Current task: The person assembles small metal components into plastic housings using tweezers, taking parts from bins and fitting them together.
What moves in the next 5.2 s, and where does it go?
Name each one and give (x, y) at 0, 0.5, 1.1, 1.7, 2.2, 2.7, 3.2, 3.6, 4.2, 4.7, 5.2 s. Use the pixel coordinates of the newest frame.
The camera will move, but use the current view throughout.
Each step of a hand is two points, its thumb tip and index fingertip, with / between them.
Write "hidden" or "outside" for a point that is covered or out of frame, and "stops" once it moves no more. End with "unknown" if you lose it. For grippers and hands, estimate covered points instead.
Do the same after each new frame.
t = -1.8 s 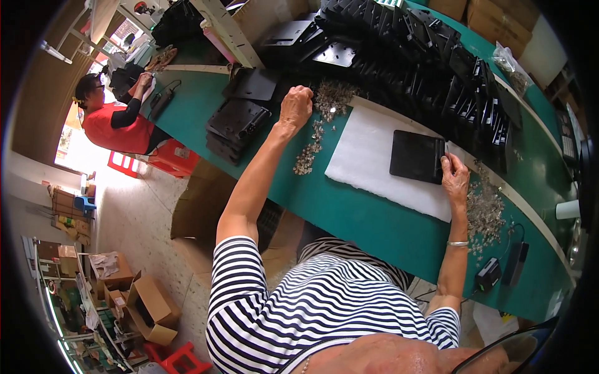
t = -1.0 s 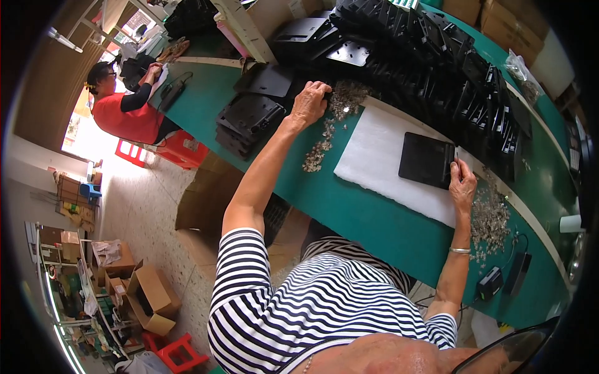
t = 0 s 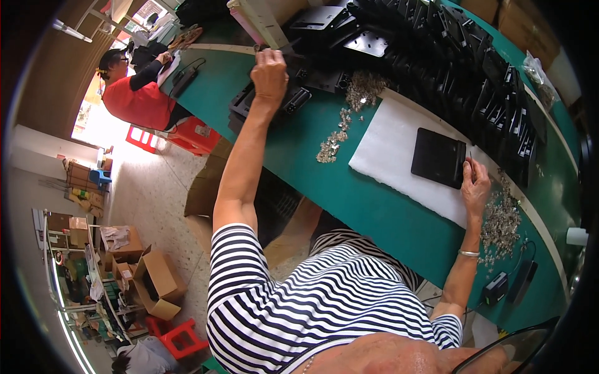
black plastic housing: (438, 158) (438, 158) (445, 157) (445, 167) (462, 177) (451, 177) (454, 171) stops
black plastic housing: (284, 64) (383, 97) (410, 147) (400, 136) (405, 137) (405, 137) (399, 140) (405, 145) (405, 145) (411, 146) (411, 146)
thin metal tweezers tool: (471, 155) (461, 163) (461, 165) (469, 171) (473, 174) (477, 179) (468, 179) (462, 179) (504, 193) (489, 194) (468, 195)
small metal clip: hidden hidden hidden hidden hidden hidden hidden hidden hidden (493, 197) (464, 186)
left hand: (276, 63)/(276, 56) (336, 108)/(345, 103) (367, 150)/(381, 138) (358, 143)/(374, 131) (432, 214)/(458, 182) (433, 164)/(430, 162) (400, 149)/(388, 117) (405, 145)/(390, 115) (401, 142)/(389, 117) (442, 185)/(447, 171) (462, 186)/(464, 185)
right hand: (466, 164)/(469, 159) (453, 164)/(464, 160) (450, 169)/(466, 165) (458, 172)/(469, 170) (469, 182)/(464, 188) (460, 184)/(456, 187) (461, 180)/(470, 182) (457, 180)/(473, 171) (504, 193)/(506, 192) (493, 196)/(494, 194) (466, 192)/(471, 189)

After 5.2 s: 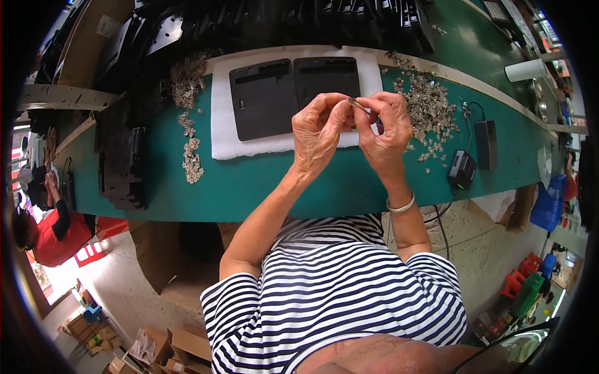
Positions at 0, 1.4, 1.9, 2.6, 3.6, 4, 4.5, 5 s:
thin metal tweezers tool: (362, 108) (363, 54) (366, 45) (365, 48) (368, 48) (371, 47) (367, 47) (374, 43)
small metal clip: (351, 101) (364, 68) (368, 65) (368, 68) (365, 69) (365, 69) (365, 69) (371, 63)
left hand: (347, 103)/(350, 99) (309, 118)/(304, 95) (315, 124)/(309, 98) (326, 134)/(321, 103) unknown
right hand: (357, 105)/(361, 100) (366, 63)/(374, 68) (369, 59)/(379, 65) (370, 62)/(378, 69) (366, 64)/(374, 69) (366, 64)/(374, 69) (366, 64)/(374, 68) (374, 60)/(380, 66)

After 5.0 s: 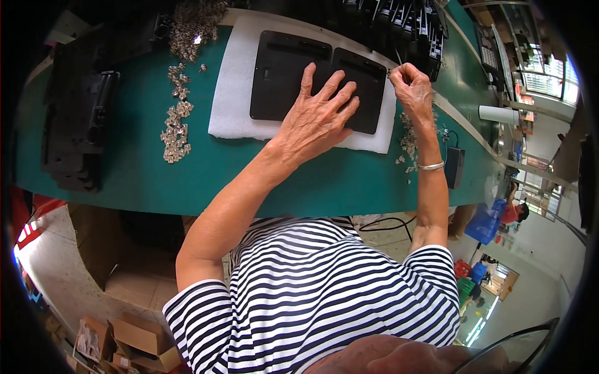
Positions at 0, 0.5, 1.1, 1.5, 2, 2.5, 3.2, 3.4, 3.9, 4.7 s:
thin metal tweezers tool: (399, 58) (395, 61) (389, 63) (391, 72) (402, 72) (411, 72) (403, 78) (400, 80) (394, 85) hidden
left hand: (344, 131)/(356, 101) (345, 132)/(355, 102) (344, 132)/(355, 103) (340, 133)/(352, 104) (336, 131)/(350, 104) (331, 126)/(343, 101) (363, 144)/(381, 126) (358, 140)/(375, 123) (357, 141)/(373, 124) (372, 105)/(377, 98)
right hand: (392, 73)/(394, 79) (388, 75)/(390, 80) (385, 73)/(391, 81) (380, 72)/(387, 88) (382, 71)/(380, 84) (408, 77)/(407, 80) (411, 89)/(411, 89) (418, 90)/(417, 89) (398, 93)/(400, 89) (391, 107)/(382, 106)

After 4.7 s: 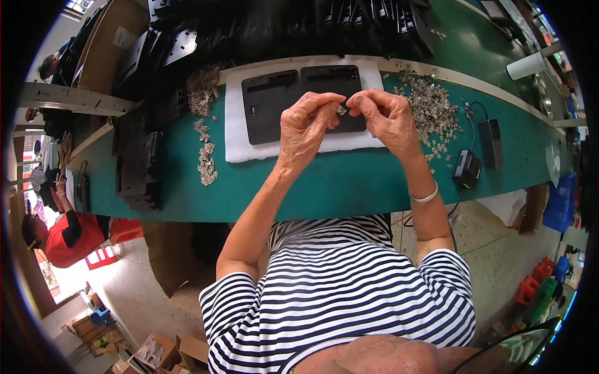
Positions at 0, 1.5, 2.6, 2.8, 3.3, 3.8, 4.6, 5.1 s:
small metal clip: (342, 110) (314, 74) (311, 74) (313, 74) (314, 74) (311, 75) (314, 74) (317, 73)
left hand: (336, 104)/(341, 97) (275, 114)/(249, 98) stops
right hand: (356, 99)/(352, 102) (314, 71)/(321, 75) stops

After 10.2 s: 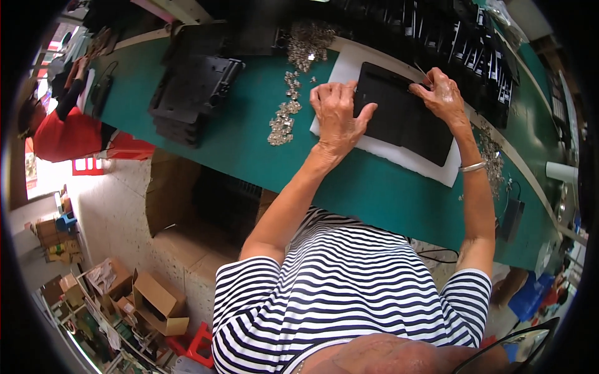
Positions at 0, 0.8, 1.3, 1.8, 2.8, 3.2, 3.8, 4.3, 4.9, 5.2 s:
thin metal tweezers tool: (422, 71) (441, 115) (416, 127) (427, 136) (446, 125) (438, 122) (438, 121) (442, 120) (446, 124) (445, 124)
small metal clip: hidden hidden (401, 118) (420, 131) (420, 92) (418, 90) (419, 93) hidden hidden hidden
left hand: (370, 105)/(356, 83) (315, 76)/(315, 70) (395, 119)/(398, 116) (416, 131)/(415, 128) (421, 90)/(415, 91) (421, 88)/(411, 87) (422, 91)/(409, 86) (421, 91)/(411, 86) (284, 83)/(285, 79) (287, 79)/(289, 76)
right hand: (412, 85)/(428, 81) (430, 118)/(433, 122) (400, 132)/(405, 119) (423, 139)/(422, 134) (447, 138)/(448, 128) (440, 139)/(442, 126) (440, 138)/(442, 126) (444, 134)/(444, 122) stops

